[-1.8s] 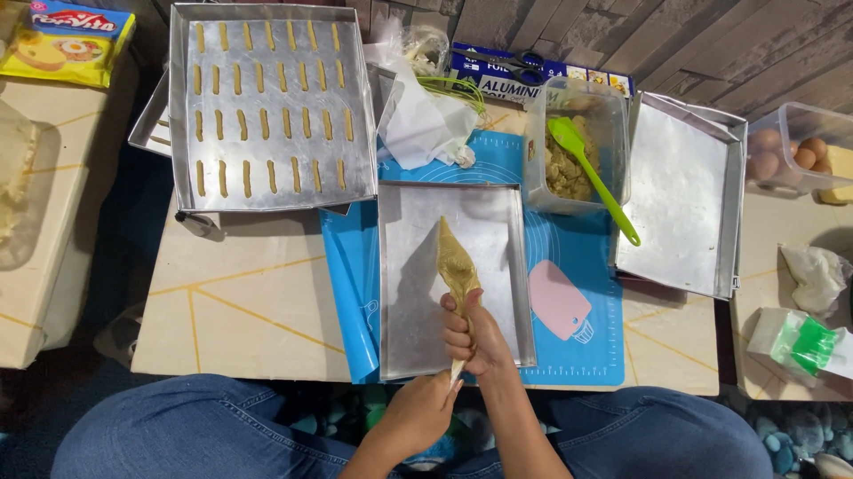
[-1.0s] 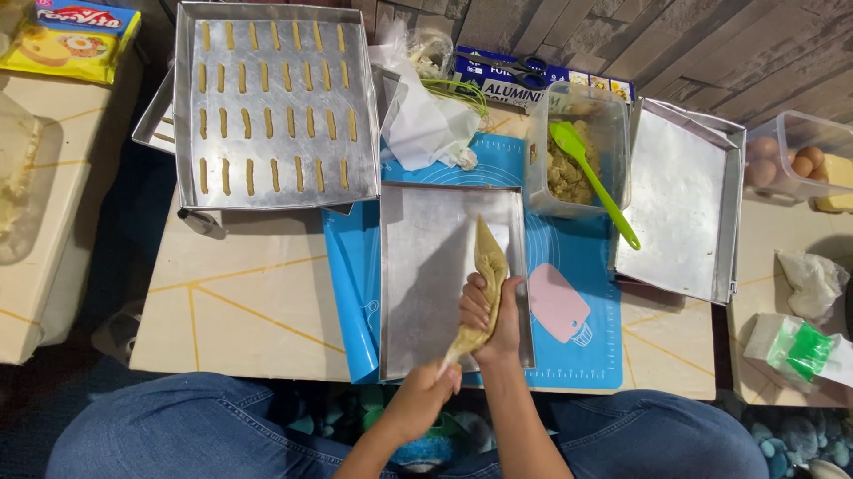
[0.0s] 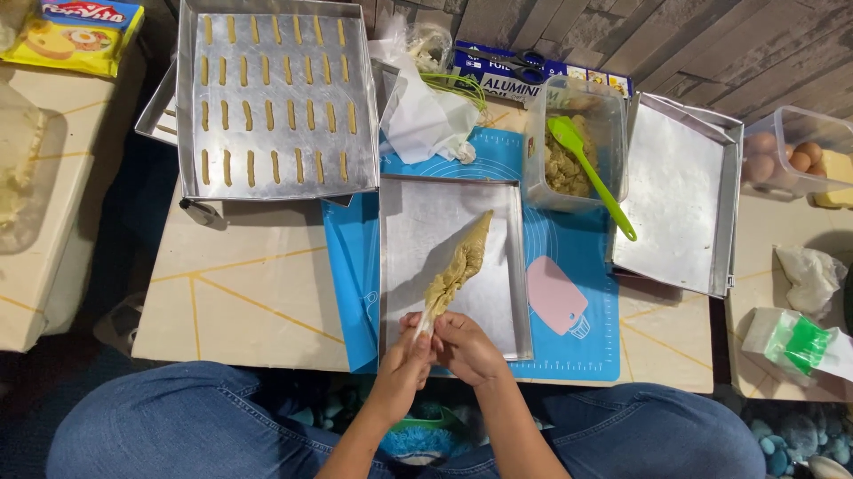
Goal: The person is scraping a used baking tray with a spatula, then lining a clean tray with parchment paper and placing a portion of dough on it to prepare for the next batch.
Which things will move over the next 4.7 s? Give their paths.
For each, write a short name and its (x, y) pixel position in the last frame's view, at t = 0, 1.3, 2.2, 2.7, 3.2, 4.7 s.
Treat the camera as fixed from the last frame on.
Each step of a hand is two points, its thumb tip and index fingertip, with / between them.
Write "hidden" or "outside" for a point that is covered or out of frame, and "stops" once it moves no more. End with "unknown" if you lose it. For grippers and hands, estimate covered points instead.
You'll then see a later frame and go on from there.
dough-filled clear piping bag: (458, 266) (452, 269) (453, 271) (472, 261) (478, 273) (473, 256)
left hand: (421, 333)/(440, 340) (421, 341)/(433, 338) (441, 354)/(456, 353) (437, 316)/(459, 322) (505, 311)/(504, 318) (471, 275)/(469, 276)
right hand: (434, 322)/(416, 330) (434, 322)/(413, 319) (446, 315)/(436, 316) (467, 325)/(467, 312) (514, 336)/(514, 319) (501, 336)/(493, 342)

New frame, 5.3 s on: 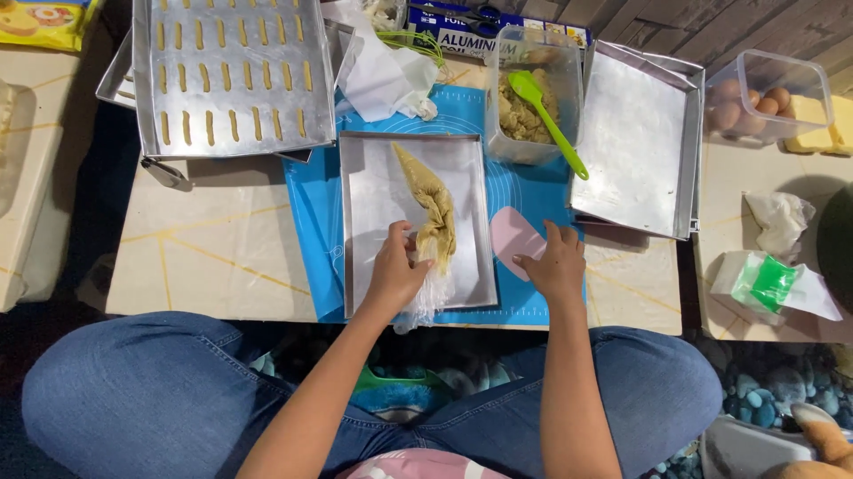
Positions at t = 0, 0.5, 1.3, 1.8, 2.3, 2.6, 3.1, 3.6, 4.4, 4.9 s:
dough-filled clear piping bag: (436, 210) (436, 209) (436, 207) (437, 201) (443, 205) (443, 211) (438, 214) (436, 216) (419, 201) (426, 209)
pink plastic dough scraper: (516, 241) (524, 224) (441, 289) (436, 253) (456, 254) (448, 268) (435, 276) (434, 271) (437, 244) (436, 241)
left hand: (429, 263)/(412, 229) (453, 324)/(448, 283) (448, 316)/(455, 298) (443, 307)/(451, 297) (461, 295)/(475, 280) (449, 285)/(456, 290) (423, 290)/(408, 281) (437, 297)/(432, 312) (438, 281)/(451, 259) (451, 286)/(439, 270)
right hand: (518, 260)/(549, 225) (515, 240)/(522, 215) (462, 303)/(446, 283) (459, 250)/(445, 246) (472, 252)/(457, 247) (466, 263)/(447, 257) (458, 278)/(433, 266) (446, 269)/(444, 274) (447, 240)/(448, 242) (431, 240)/(441, 239)

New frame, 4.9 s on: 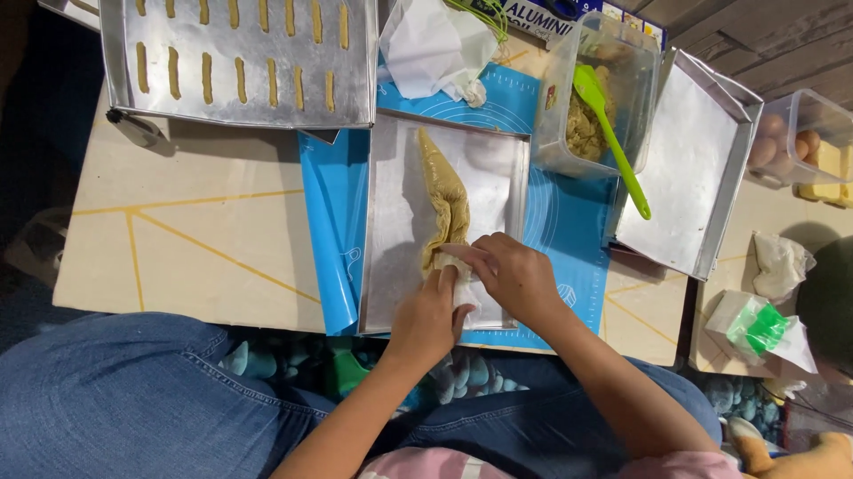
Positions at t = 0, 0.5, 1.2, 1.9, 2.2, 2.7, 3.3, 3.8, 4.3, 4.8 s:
dough-filled clear piping bag: (449, 208) (447, 210) (451, 205) (452, 201) (446, 200) (445, 193) (448, 188) stops
pink plastic dough scraper: (465, 255) (441, 265) (445, 268) (448, 263) (445, 241) (441, 237) (450, 248) (452, 229) (421, 231) (429, 224)
left hand: (465, 300)/(454, 280) (451, 311)/(448, 319) (452, 302)/(448, 316) (456, 301)/(449, 321) (453, 293)/(445, 318) (453, 302)/(450, 310) (457, 303)/(454, 306) (451, 301)/(451, 307) (451, 301)/(447, 311) (448, 305)/(446, 314)
right hand: (461, 254)/(470, 254) (461, 270)/(453, 270) (462, 267)/(455, 266) (468, 267)/(458, 263) (465, 233)/(456, 237) (461, 235)/(455, 245) (468, 241)/(464, 253) (452, 230)/(449, 231) (438, 224)/(433, 231) (449, 221)/(442, 226)

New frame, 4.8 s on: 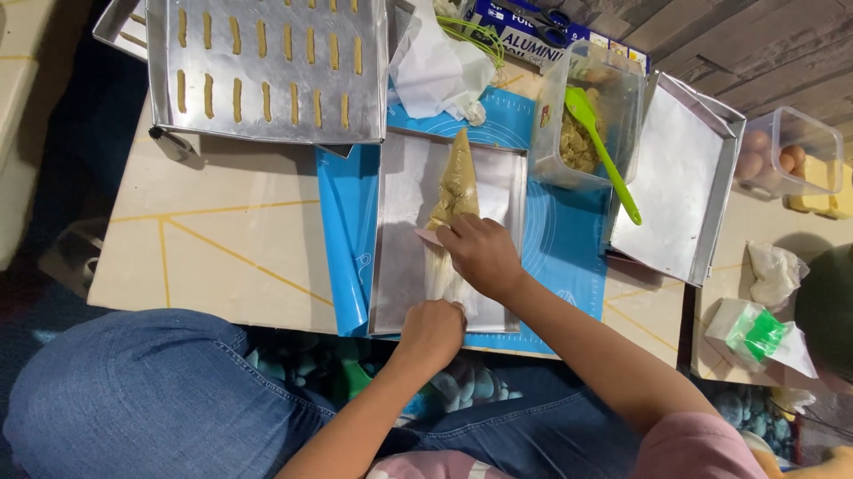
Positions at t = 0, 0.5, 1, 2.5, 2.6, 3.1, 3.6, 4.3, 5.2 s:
dough-filled clear piping bag: (456, 201) (454, 192) (450, 204) (447, 197) (451, 187) (440, 212) (443, 217) (447, 196) (435, 205)
pink plastic dough scraper: (435, 237) (437, 228) (428, 243) (432, 226) (444, 218) (452, 260) (436, 284) (456, 217) (423, 236)
left hand: (454, 314)/(453, 323) (449, 287)/(417, 277) (448, 299)/(435, 321) (446, 285)/(443, 310) (451, 290)/(439, 305) (423, 300)/(400, 252) (420, 304)/(409, 274) (415, 310)/(417, 281) (418, 302)/(417, 287)
right hand: (453, 234)/(446, 239) (452, 221)/(445, 225) (452, 239)/(447, 247) (448, 233)/(443, 228) (454, 225)/(456, 211) (457, 262)/(446, 256) (443, 285)/(444, 281) (461, 219)/(469, 209) (435, 238)/(422, 237)

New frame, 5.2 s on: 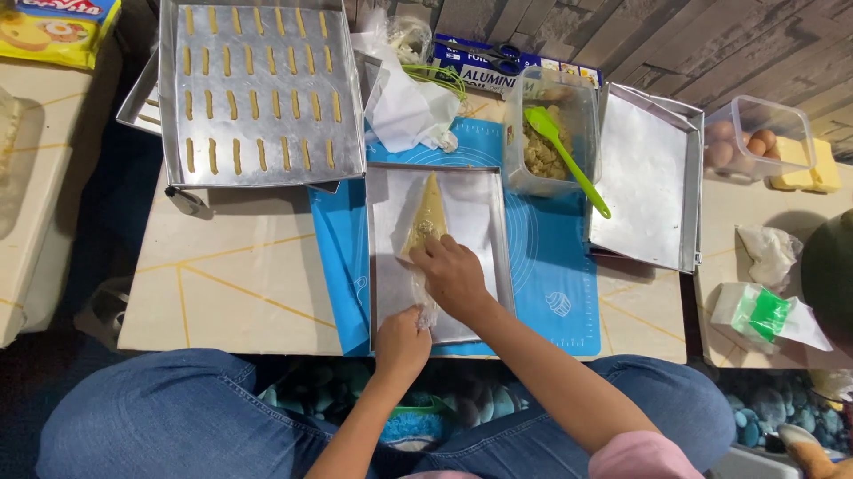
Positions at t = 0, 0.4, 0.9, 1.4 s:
dough-filled clear piping bag: (425, 232) (434, 243) (437, 244) (444, 256)
pink plastic dough scraper: (416, 261) (468, 253) (531, 248) (552, 263)
left hand: (419, 323)/(419, 310) (416, 331)/(408, 308) (430, 293)/(402, 252) (419, 279)/(422, 273)
right hand: (428, 261)/(416, 262) (469, 255)/(463, 250) (521, 267)/(534, 241) (443, 274)/(425, 293)

